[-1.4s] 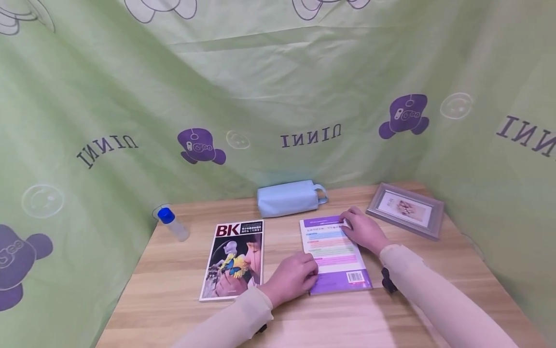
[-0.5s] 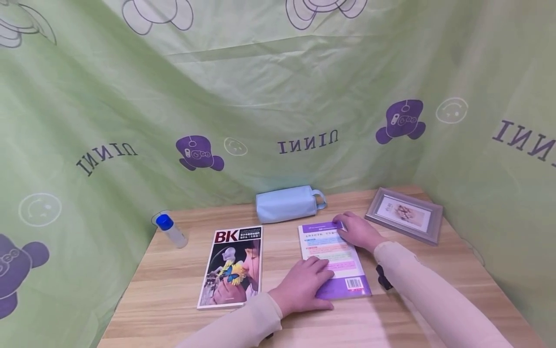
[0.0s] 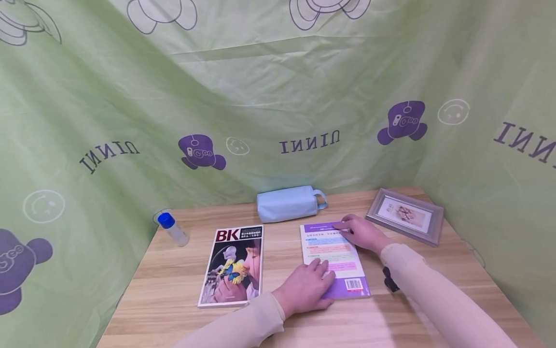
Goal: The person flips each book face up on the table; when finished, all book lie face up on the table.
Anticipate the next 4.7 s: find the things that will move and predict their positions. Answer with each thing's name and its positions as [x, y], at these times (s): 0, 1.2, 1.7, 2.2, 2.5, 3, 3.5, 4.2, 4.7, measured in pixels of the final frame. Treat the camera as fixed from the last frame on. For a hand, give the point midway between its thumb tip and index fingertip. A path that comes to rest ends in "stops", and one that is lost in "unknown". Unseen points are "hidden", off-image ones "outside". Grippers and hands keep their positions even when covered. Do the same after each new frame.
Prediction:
purple paperback book: [334, 259] [333, 258] [332, 259] [330, 258] [329, 258] [328, 258] [326, 259] [322, 255] [319, 254]
left hand: [335, 290] [333, 285] [332, 285] [334, 289] [335, 289] [331, 287] [323, 286] [313, 276] [306, 270]
right hand: [338, 230] [348, 233] [345, 235] [345, 235] [345, 235] [347, 238] stops

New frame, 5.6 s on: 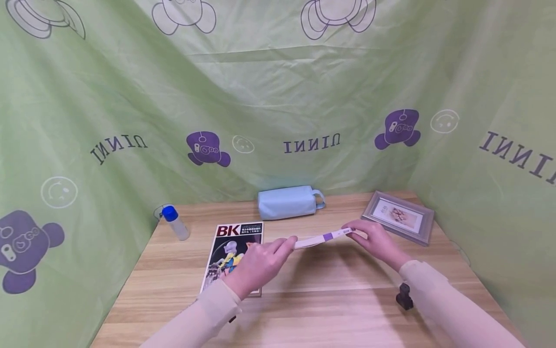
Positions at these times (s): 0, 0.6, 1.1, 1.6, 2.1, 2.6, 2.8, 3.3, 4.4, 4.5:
left hand: [295, 245] [290, 239] [284, 232] [282, 227] [280, 226] [283, 225] [283, 224] [288, 225] stops

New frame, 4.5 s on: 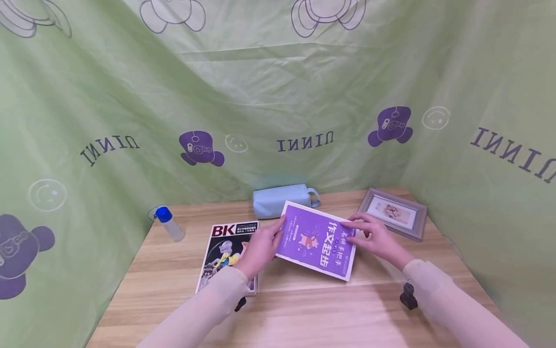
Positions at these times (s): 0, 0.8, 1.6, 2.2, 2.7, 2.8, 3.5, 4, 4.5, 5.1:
purple paperback book: [316, 241] [320, 250] stops
left hand: [285, 224] [286, 235] [288, 241] [289, 243] [289, 243] [289, 243] [289, 245] [292, 243] [304, 234] [304, 236]
right hand: [346, 234] [345, 242] [344, 246] [344, 247] [343, 247] [343, 246] [344, 247] [344, 249] [338, 268] [338, 271]

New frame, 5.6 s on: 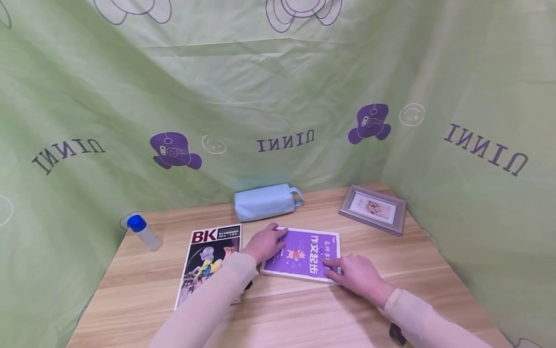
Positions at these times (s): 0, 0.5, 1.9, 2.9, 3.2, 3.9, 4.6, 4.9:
left hand: [286, 238] [283, 242] [276, 251] [275, 258] [275, 258] [276, 260] [277, 263] [280, 264]
right hand: [325, 269] [327, 268] [331, 258] [334, 249] [333, 247] [333, 245] [331, 240] [329, 237]

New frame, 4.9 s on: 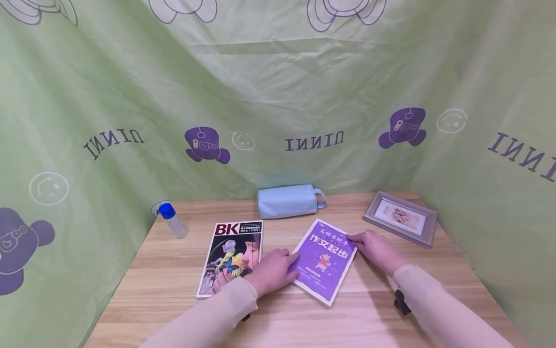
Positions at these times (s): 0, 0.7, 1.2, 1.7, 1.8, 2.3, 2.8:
left hand: [300, 265] [302, 268] [305, 272] [308, 276] stops
right hand: [352, 242] [348, 236] [345, 233] [341, 228] stops

